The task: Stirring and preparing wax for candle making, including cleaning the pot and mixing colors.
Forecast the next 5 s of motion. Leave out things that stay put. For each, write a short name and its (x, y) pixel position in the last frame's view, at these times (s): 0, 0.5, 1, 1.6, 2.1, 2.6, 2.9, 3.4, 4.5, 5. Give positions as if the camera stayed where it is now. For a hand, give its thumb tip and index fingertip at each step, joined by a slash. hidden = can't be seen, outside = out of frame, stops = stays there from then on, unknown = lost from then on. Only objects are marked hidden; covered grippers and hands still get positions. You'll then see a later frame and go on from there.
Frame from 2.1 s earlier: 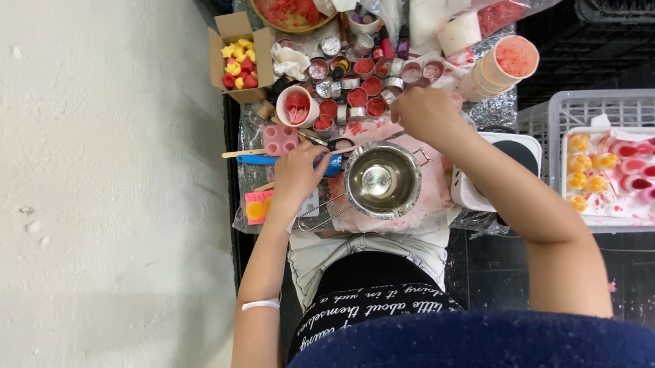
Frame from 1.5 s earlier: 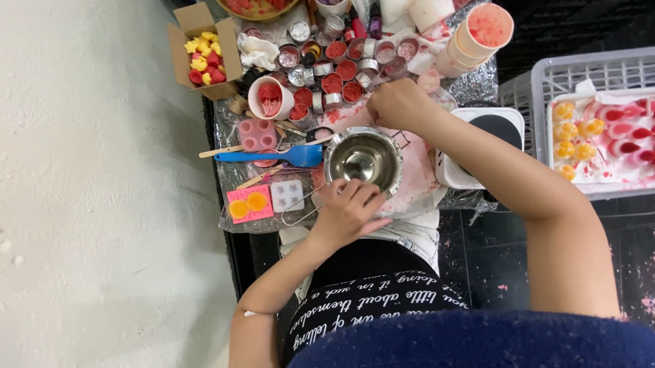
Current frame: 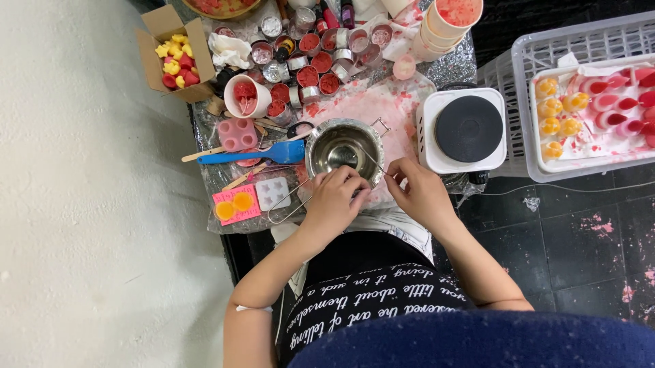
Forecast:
thin metal pick with silver handle: (372, 160) (372, 164) (374, 157) (370, 101) (360, 106) (357, 106) (363, 93) (388, 105) (349, 174) (378, 157)
left hand: (368, 194)/(365, 191) (361, 185)/(359, 181) (353, 171)/(348, 169) (300, 170)/(293, 163) (233, 124)/(230, 117) (234, 101)/(230, 85) (282, 157)/(276, 150) (330, 195)/(317, 196) (332, 193)/(318, 195) (335, 196)/(320, 198)
right hand: (388, 181)/(393, 172) (389, 181)/(392, 173) (387, 176)/(392, 170) (387, 116)/(389, 108) (380, 105)/(375, 103) (378, 105)/(373, 105) (385, 99)/(379, 91) (415, 124)/(405, 108) (368, 178)/(365, 168) (399, 152)/(390, 147)

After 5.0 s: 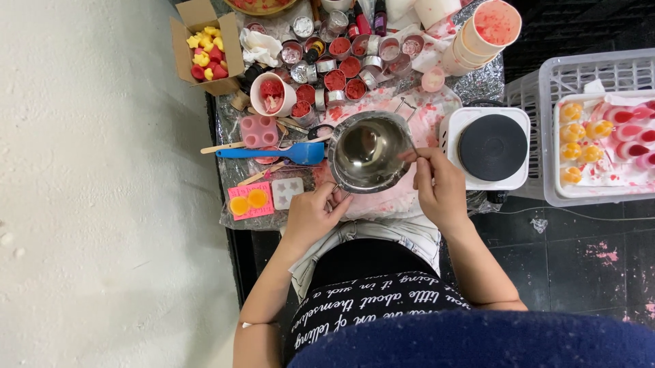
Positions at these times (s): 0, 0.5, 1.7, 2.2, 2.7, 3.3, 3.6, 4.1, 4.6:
thin metal pick with silver handle: (397, 164) (412, 127) (381, 104) stops
crumpled white tissue: (260, 47) (260, 47) (374, 138) (372, 141) (368, 144) (367, 129) (370, 147) (385, 141) (357, 149)
left hand: (350, 198)/(335, 199) (348, 204)/(345, 198) (357, 145)/(359, 133) (371, 158)/(369, 154) (375, 167)/(373, 165) (354, 138)/(357, 124) (360, 157)/(362, 142) (333, 172)/(330, 155) (345, 206)/(337, 201)
right hand: (419, 160)/(410, 155) (419, 144)/(415, 140) (413, 147)/(412, 131) (399, 181)/(405, 161) (397, 179)/(400, 160) (399, 176)/(412, 158) (377, 168)/(385, 142) (385, 154)/(389, 135) (370, 156)/(371, 155)

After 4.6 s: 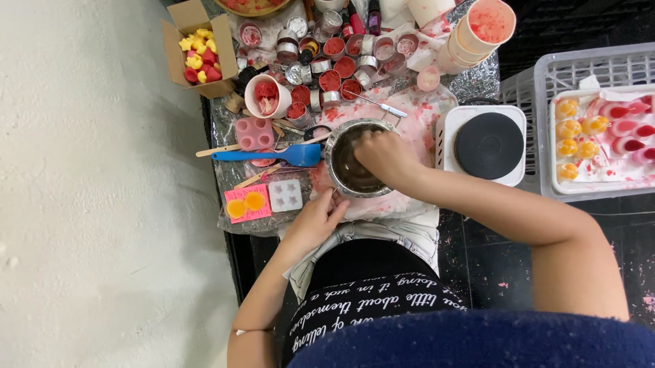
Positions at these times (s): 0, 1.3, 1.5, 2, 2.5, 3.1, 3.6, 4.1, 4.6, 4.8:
steel melting pot with wire handle: (364, 157) (376, 156) (376, 157) (377, 158) (375, 158) (385, 159) (378, 155) stops
crumpled white tissue: (358, 146) (367, 163) (354, 166) (357, 147) (397, 140) (371, 171) (367, 149) (363, 134) (374, 173) (359, 111)
right hand: (372, 153)/(373, 152) (378, 167)/(377, 162) (357, 171)/(361, 163) (361, 155)/(357, 145) (405, 145)/(408, 130) (382, 173)/(380, 169) (374, 160)/(376, 152) (371, 148)/(371, 142) (374, 164)/(369, 159) (369, 112)/(366, 104)

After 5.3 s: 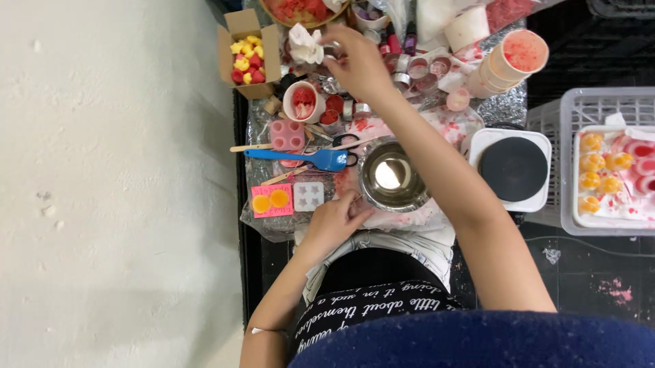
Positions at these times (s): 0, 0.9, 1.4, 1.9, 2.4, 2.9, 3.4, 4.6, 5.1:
small cup of yellow wax: (279, 198) (279, 198) (279, 198) (283, 197) (284, 198) (293, 187) (306, 190) (306, 197) (306, 197)
left hand: (371, 213)/(358, 200) (315, 214)/(303, 196) (280, 207)/(261, 187) (275, 209)/(259, 188) (275, 208)/(260, 188) (298, 213)/(276, 186) (318, 214)/(303, 180) (301, 215)/(272, 176) (275, 205)/(253, 181)
right hand: (326, 61)/(327, 44) (405, 180)/(405, 174) (341, 199)/(334, 179) (301, 203)/(284, 180) (299, 203)/(285, 183) (309, 193)/(293, 173) (322, 196)/(304, 176) (332, 192)/(318, 169) (350, 189)/(342, 172)

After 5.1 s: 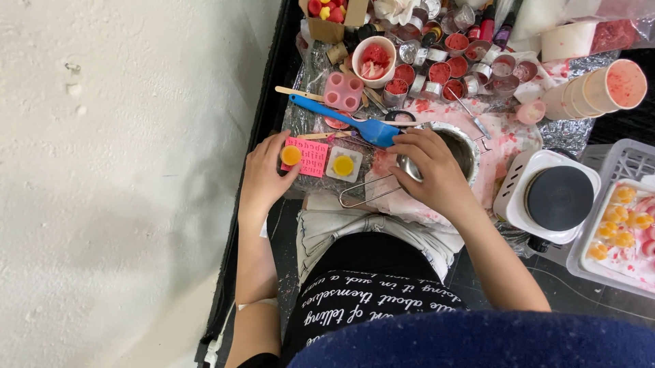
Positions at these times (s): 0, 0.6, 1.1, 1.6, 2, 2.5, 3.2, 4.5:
small cup of orange-yellow wax: (291, 155) (301, 160) (308, 148) (309, 146) (309, 148) (304, 154) (308, 147) (331, 111)
blue silicone spatula: (349, 121) (349, 121) (349, 121) (349, 121) (349, 121) (349, 121) (335, 116) (354, 123)
left hand: (299, 164)/(287, 131) (307, 168)/(297, 136) (316, 156)/(299, 125) (319, 152)/(298, 123) (318, 156)/(301, 125) (308, 163)/(302, 133) (312, 159)/(305, 118) (326, 130)/(339, 67)
right hand: (392, 170)/(392, 150) (407, 174)/(408, 153) (403, 177)/(406, 157) (397, 176)/(399, 157) (395, 176)/(397, 159) (378, 161)/(378, 143) (337, 137)/(330, 129) (321, 146)/(316, 131)

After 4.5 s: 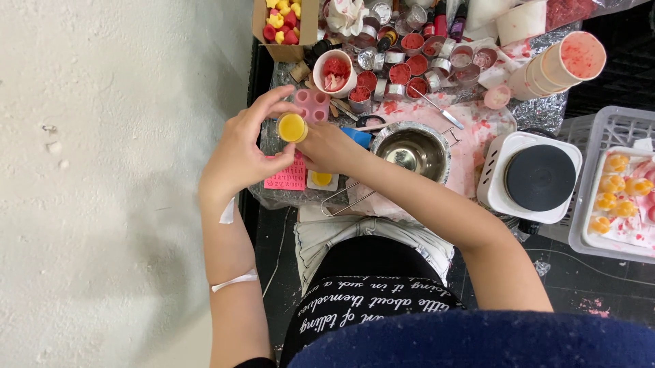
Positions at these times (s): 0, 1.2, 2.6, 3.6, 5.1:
small cup of orange-yellow wax: (293, 128) (357, 144) (407, 177) (408, 179) (357, 167)
thin metal tool with pink tip: hidden (456, 163) (449, 180) (448, 182) (460, 181)
left hand: (294, 146)/(290, 86) (369, 155)/(358, 127) (419, 186)/(410, 160) (417, 188)/(412, 163) (369, 177)/(357, 153)
right hand: (302, 157)/(295, 144) (463, 154)/(452, 153) (436, 173)/(452, 173) (437, 176)/(446, 175) (465, 176)/(476, 167)

